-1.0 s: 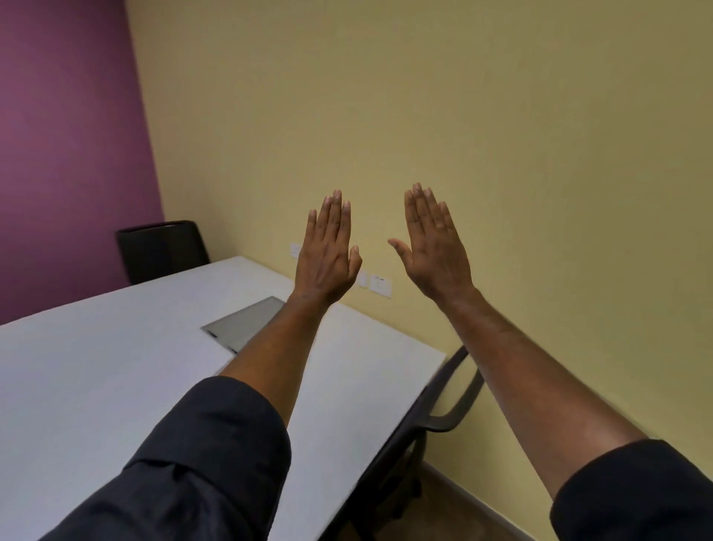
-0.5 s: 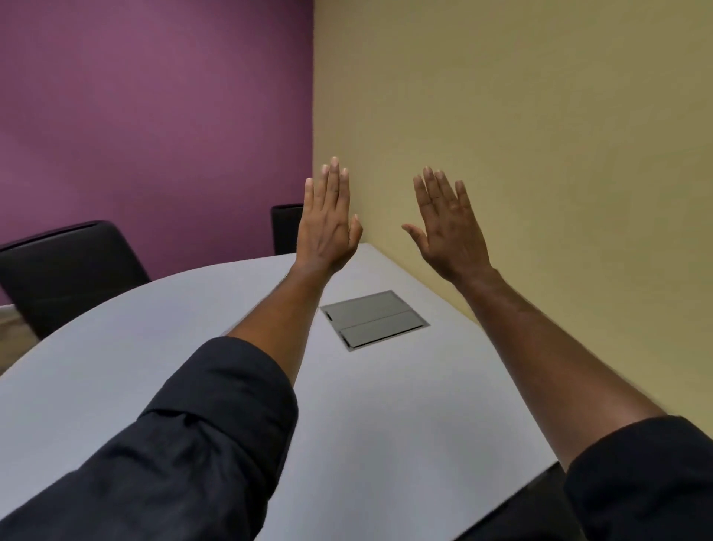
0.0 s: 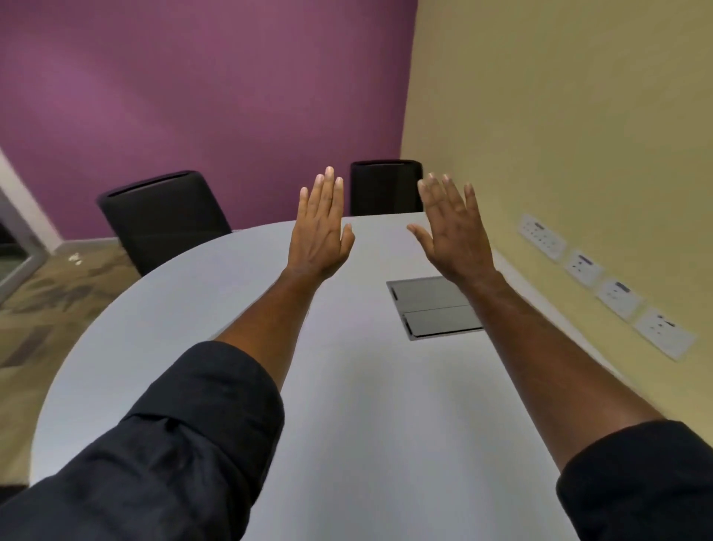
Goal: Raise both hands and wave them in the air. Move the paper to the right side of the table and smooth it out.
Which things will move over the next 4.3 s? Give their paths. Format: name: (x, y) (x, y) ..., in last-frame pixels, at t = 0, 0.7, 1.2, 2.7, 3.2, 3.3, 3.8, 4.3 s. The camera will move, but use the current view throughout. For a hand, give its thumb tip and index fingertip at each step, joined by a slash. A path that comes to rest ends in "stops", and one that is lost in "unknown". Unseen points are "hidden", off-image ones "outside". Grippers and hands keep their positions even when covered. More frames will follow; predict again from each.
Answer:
white sheet of paper: (354, 323) (354, 323) (337, 322) (437, 345) (507, 430) (513, 433) (517, 445) (516, 446)
left hand: (346, 224)/(337, 183) (325, 304)/(321, 281) (332, 330)/(322, 322) (429, 351)/(413, 328) (487, 428)/(468, 391) (491, 432)/(472, 393) (504, 452)/(478, 410) (503, 453)/(479, 411)
right hand: (415, 224)/(428, 185) (380, 300)/(379, 297) (362, 303)/(362, 292) (482, 355)/(486, 357) (557, 448)/(561, 451) (562, 453)/(571, 455) (528, 460)/(539, 433) (528, 461)/(540, 435)

